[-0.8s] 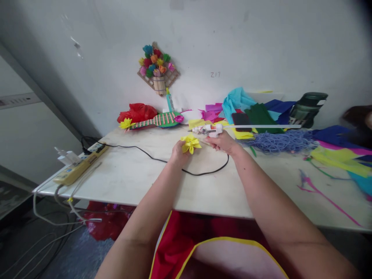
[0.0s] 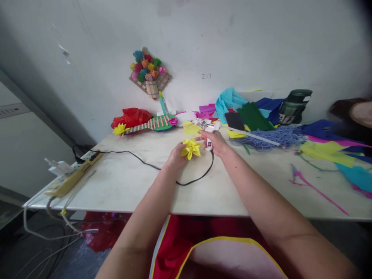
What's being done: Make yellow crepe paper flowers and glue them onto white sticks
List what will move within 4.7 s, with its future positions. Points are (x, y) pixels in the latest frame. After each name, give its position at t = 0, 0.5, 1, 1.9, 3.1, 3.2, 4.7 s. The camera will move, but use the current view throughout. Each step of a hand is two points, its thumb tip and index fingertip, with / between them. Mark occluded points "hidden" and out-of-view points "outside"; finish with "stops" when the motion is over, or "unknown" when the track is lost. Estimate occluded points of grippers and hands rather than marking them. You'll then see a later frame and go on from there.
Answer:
yellow crepe paper flower: (191, 149) (191, 150) (190, 150) (176, 141) (177, 142) (178, 142) (186, 148)
white hot glue gun: (209, 126) (206, 129) (204, 130) (205, 132) (194, 143) (193, 144) (198, 149)
left hand: (187, 145)/(189, 141) (188, 146)/(190, 141) (188, 146)/(190, 141) (174, 141)/(172, 138) (170, 139)/(174, 136) (170, 139)/(174, 135) (180, 146)/(184, 136)
right hand: (200, 131)/(201, 133) (197, 132)/(197, 133) (196, 134)/(196, 135) (200, 139)/(203, 138) (203, 149)/(197, 141) (202, 149)/(196, 141) (203, 144)/(199, 142)

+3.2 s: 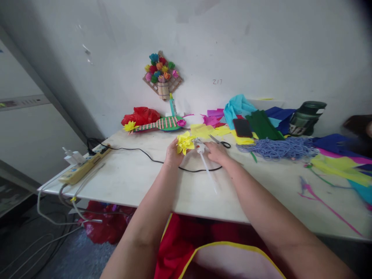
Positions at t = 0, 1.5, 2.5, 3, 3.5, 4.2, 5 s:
yellow crepe paper flower: (185, 143) (194, 149) (196, 151) (197, 153) stops
left hand: (179, 140)/(182, 136) (188, 147)/(192, 137) (194, 149)/(193, 138) (195, 148)/(190, 143) (198, 151)/(193, 145) (198, 152)/(195, 148) (195, 147)/(195, 148)
right hand: (208, 152)/(203, 144) (210, 147)/(205, 145) (202, 144)/(201, 141) (200, 146)/(199, 141) (198, 149)/(195, 146) stops

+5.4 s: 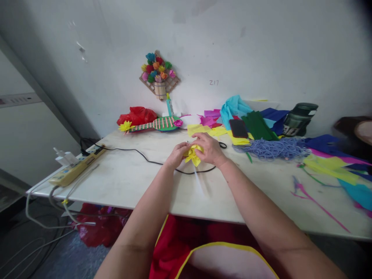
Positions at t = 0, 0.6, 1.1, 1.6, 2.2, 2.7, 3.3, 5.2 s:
yellow crepe paper flower: (194, 154) (189, 145) (183, 142) (182, 143) (184, 145) (185, 146) (186, 147) (193, 154)
white hot glue gun: (199, 152) (199, 152) (196, 152) (212, 129) (202, 138) (199, 140) (198, 140) hidden
left hand: (192, 147)/(191, 149) (183, 141)/(183, 143) (177, 139)/(177, 141) (176, 139)/(177, 141) (179, 140)/(179, 142) (181, 141)/(181, 143) (181, 141)/(182, 143) (186, 154)/(184, 148)
right hand: (197, 149)/(192, 146) (207, 147)/(203, 142) (200, 154)/(201, 150) (208, 138)/(209, 140) (202, 146)/(202, 142) stops

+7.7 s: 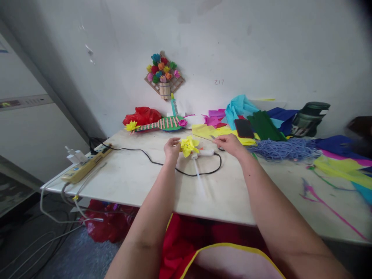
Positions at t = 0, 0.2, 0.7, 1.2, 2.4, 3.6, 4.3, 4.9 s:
yellow crepe paper flower: (189, 146) (189, 147) (190, 147) (193, 148) (194, 149) stops
thin wooden skewer: (208, 140) (203, 143) (201, 144) (199, 141) (198, 142) (188, 136) stops
left hand: (180, 144)/(180, 139) (180, 145)/(179, 139) (180, 145)/(181, 141) (183, 147)/(183, 138) (185, 147)/(186, 138) (186, 147)/(187, 139) (188, 147)/(189, 140) (190, 146)/(192, 143)
right hand: (214, 141)/(215, 145) (211, 144)/(212, 147) (210, 144)/(211, 146) (208, 144)/(204, 139) (209, 145)/(203, 141) (193, 143)/(193, 141) (197, 142)/(195, 142) (199, 143)/(197, 142)

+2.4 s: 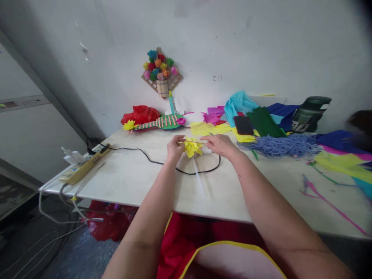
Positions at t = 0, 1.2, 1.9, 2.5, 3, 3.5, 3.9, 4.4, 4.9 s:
thin wooden skewer: (196, 140) (186, 134) (187, 135) (189, 135) (192, 133) (191, 133) (191, 134) (191, 136) (192, 137)
left hand: (183, 146)/(184, 137) (184, 146)/(185, 137) (187, 145)/(188, 138) (189, 145)/(190, 141) stops
right hand: (207, 143)/(201, 139) (192, 141)/(192, 139) (195, 141)/(193, 140) (197, 141)/(195, 140) (197, 139)/(196, 139) (197, 141)/(196, 140) stops

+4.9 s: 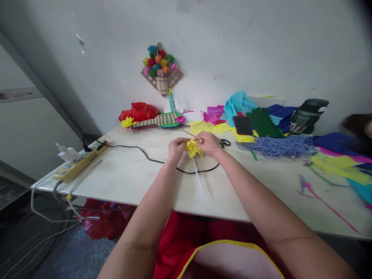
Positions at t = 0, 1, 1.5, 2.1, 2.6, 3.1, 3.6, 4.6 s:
thin wooden skewer: (192, 136) (191, 136) (191, 136) (190, 137) (191, 135) (201, 131) (203, 137) (200, 140)
right hand: (198, 142)/(194, 141) (195, 142)/(194, 142) (196, 141)/(195, 140) (196, 141)/(194, 141) (196, 142)/(194, 139) (201, 133)/(202, 140) (209, 137)/(212, 143) (206, 141)/(210, 145)

